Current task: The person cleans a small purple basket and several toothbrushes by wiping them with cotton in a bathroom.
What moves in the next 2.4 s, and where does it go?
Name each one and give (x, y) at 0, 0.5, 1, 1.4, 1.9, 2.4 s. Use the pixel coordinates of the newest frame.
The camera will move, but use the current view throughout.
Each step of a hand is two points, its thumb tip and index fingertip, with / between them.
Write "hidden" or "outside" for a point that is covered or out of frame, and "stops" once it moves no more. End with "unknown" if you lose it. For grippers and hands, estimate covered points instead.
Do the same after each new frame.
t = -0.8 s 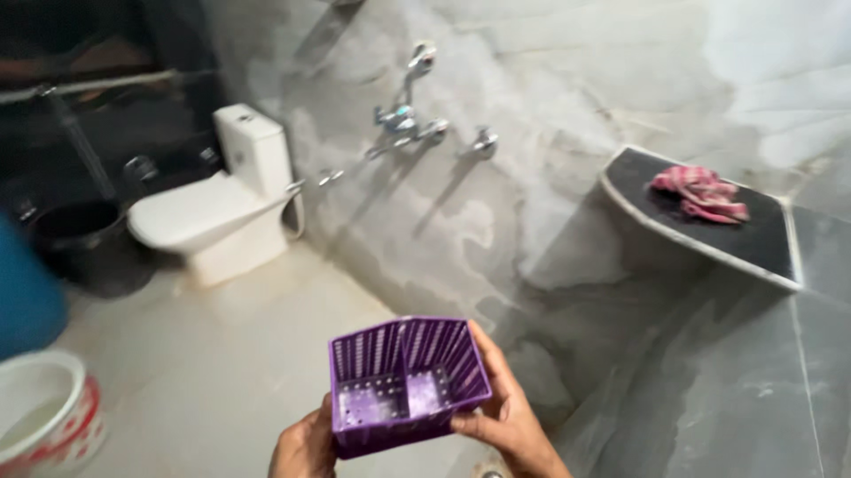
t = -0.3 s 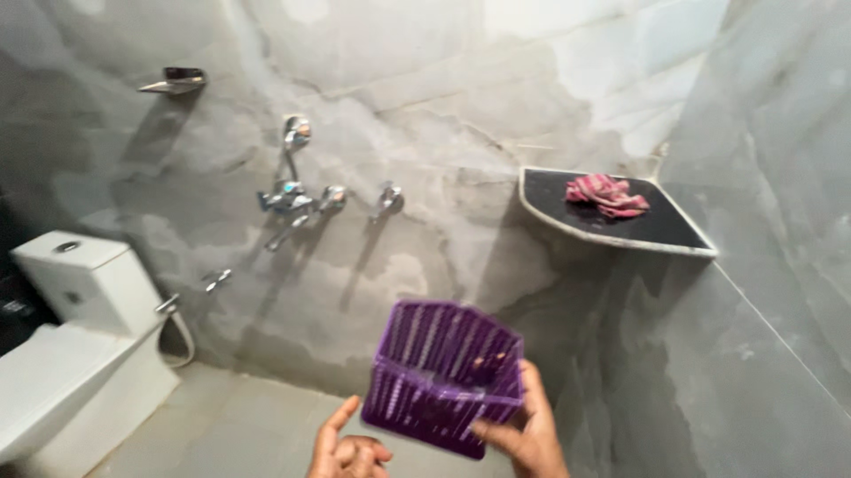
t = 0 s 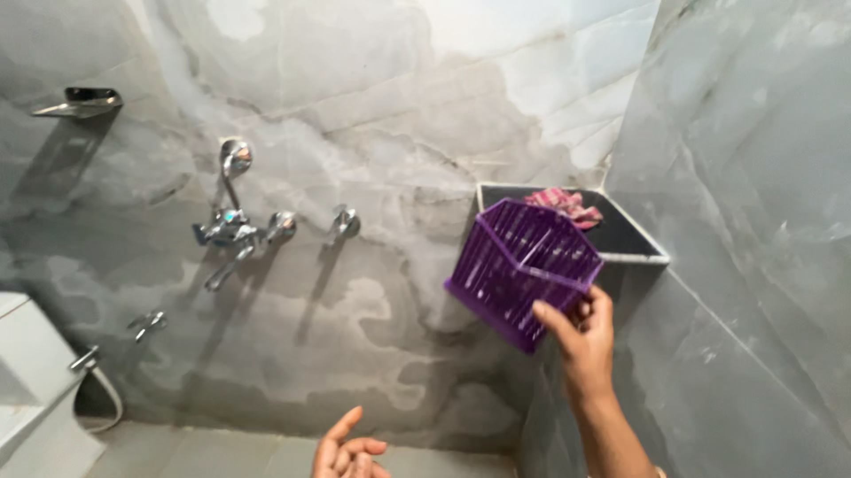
purple plastic basket: (524, 272) (540, 197) (544, 186) (544, 179) hidden hidden
left hand: (365, 450)/(354, 415) (334, 378)/(345, 363) (369, 366)/(389, 355) (373, 363)/(395, 346) (204, 427)/(235, 392) outside
right hand: (540, 307)/(571, 279) (539, 207)/(580, 196) (540, 215)/(602, 179) (556, 212)/(582, 189) (354, 286)/(355, 271) (87, 424)/(82, 410)

